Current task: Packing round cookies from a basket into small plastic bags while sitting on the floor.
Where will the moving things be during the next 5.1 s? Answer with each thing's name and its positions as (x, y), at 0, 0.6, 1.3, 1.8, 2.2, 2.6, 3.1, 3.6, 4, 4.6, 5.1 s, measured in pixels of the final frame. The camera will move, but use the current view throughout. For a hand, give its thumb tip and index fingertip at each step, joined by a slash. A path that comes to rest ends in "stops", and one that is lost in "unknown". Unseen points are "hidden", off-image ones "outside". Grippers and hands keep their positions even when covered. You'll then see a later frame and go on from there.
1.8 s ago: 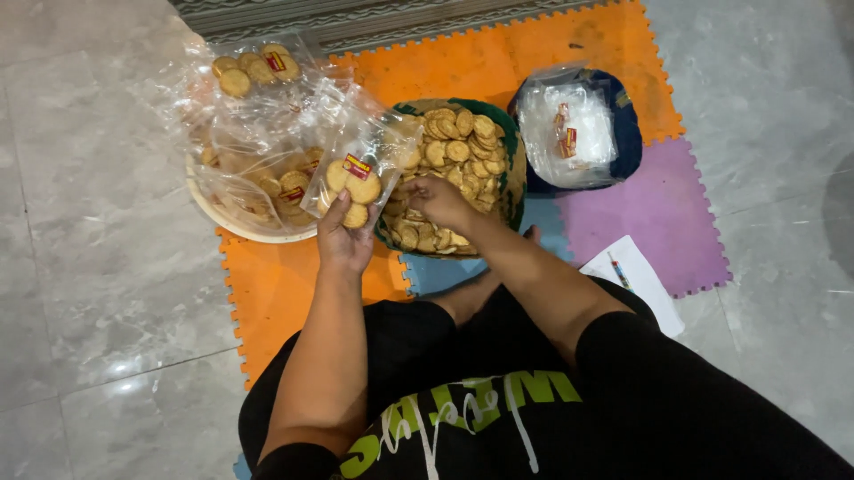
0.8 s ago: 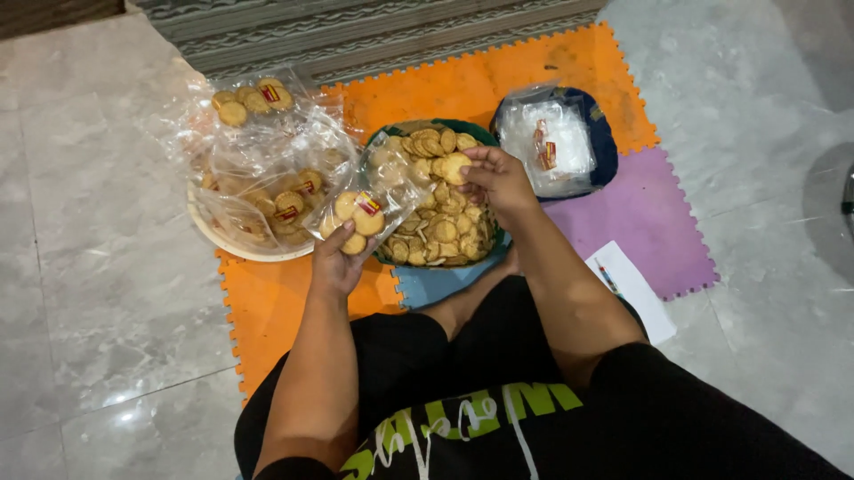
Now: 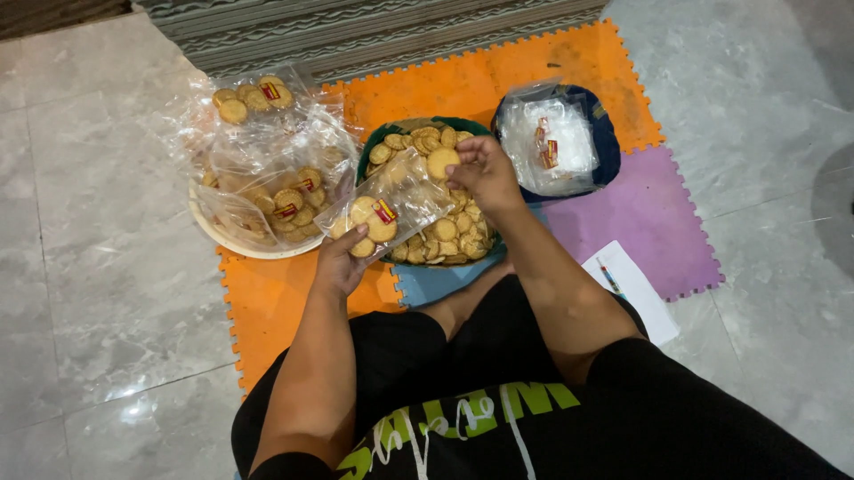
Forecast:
clear plastic cookie bag with red label: (384, 211) (394, 220) (396, 226) (403, 227) (409, 243) (408, 255) (361, 233) (368, 233) (396, 246) (402, 254) (404, 258)
round golden cookie: (443, 163) (433, 201) (422, 217) (413, 215) (414, 227) (401, 237) (349, 225) (356, 225) (386, 238) (394, 243) (396, 245)
round golden cookie: hidden hidden hidden hidden hidden hidden hidden hidden (426, 172) (421, 220) (423, 234)
left hand: (363, 230)/(357, 219) (372, 233)/(364, 222) (377, 239)/(367, 228) (385, 238)/(377, 229) (333, 218)/(383, 228) (407, 265)/(407, 244) (367, 238)/(360, 225) (376, 236)/(369, 223) (400, 258)/(395, 244) (407, 264)/(403, 246) (408, 269)/(405, 248)
right hand: (448, 165)/(462, 145) (443, 194)/(438, 180) (431, 217)/(421, 204) (432, 225)/(416, 201) (442, 232)/(423, 215) (418, 234)/(408, 221) (435, 227)/(456, 207) (446, 233)/(441, 210) (432, 175)/(447, 153) (418, 213)/(412, 206) (419, 226)/(415, 224)

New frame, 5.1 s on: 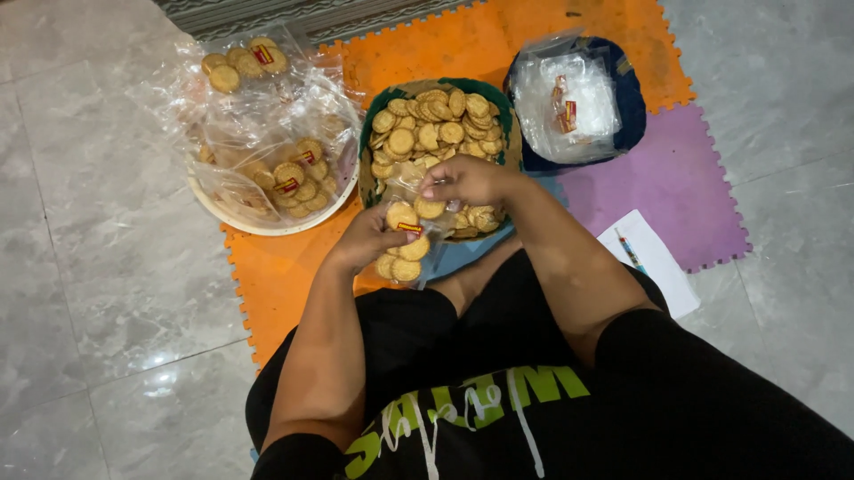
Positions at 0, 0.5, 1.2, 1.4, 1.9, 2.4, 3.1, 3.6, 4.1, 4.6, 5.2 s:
round golden cookie: (430, 204) (422, 215) (424, 231) (418, 211) stops
left hand: (414, 241)/(411, 219) (413, 244)/(410, 212) (419, 231)/(416, 212) (410, 205)/(408, 191) (403, 183)/(403, 180) (379, 170)/(388, 182) (397, 178)/(394, 188) (383, 175)/(383, 186) (385, 179)/(384, 187) (393, 178)/(392, 188) (374, 169)/(380, 175)
right hand: (425, 196)/(421, 193) (424, 201)/(420, 194) (431, 221)/(413, 213) (425, 184)/(412, 149) (414, 184)/(414, 171) (415, 175)/(418, 170) (403, 176)/(416, 180) (420, 163)/(425, 168) (409, 174)/(418, 176) (408, 177)/(417, 178) (417, 164)/(430, 168)

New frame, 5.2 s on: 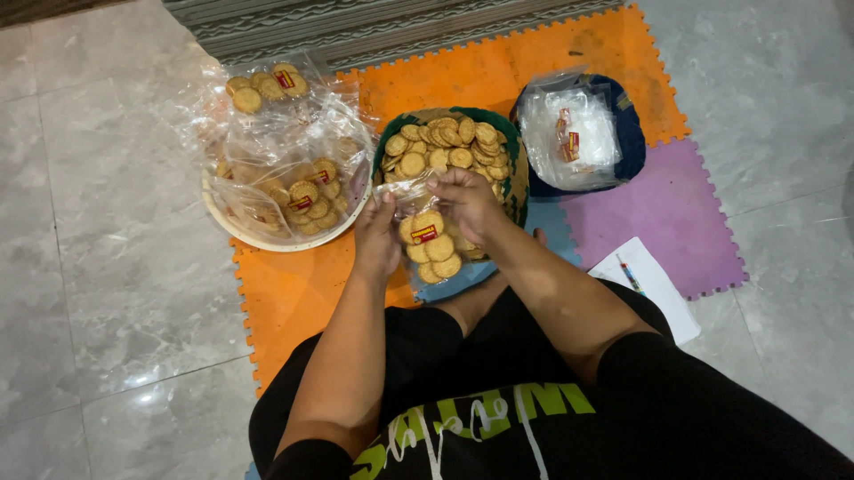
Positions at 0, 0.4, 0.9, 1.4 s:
left hand: (387, 187)/(392, 193) (405, 198)/(405, 204) (389, 192)/(391, 206) (405, 206)/(411, 204)
right hand: (427, 183)/(439, 188) (418, 206)/(426, 204) (429, 188)/(440, 191) (424, 205)/(426, 203)

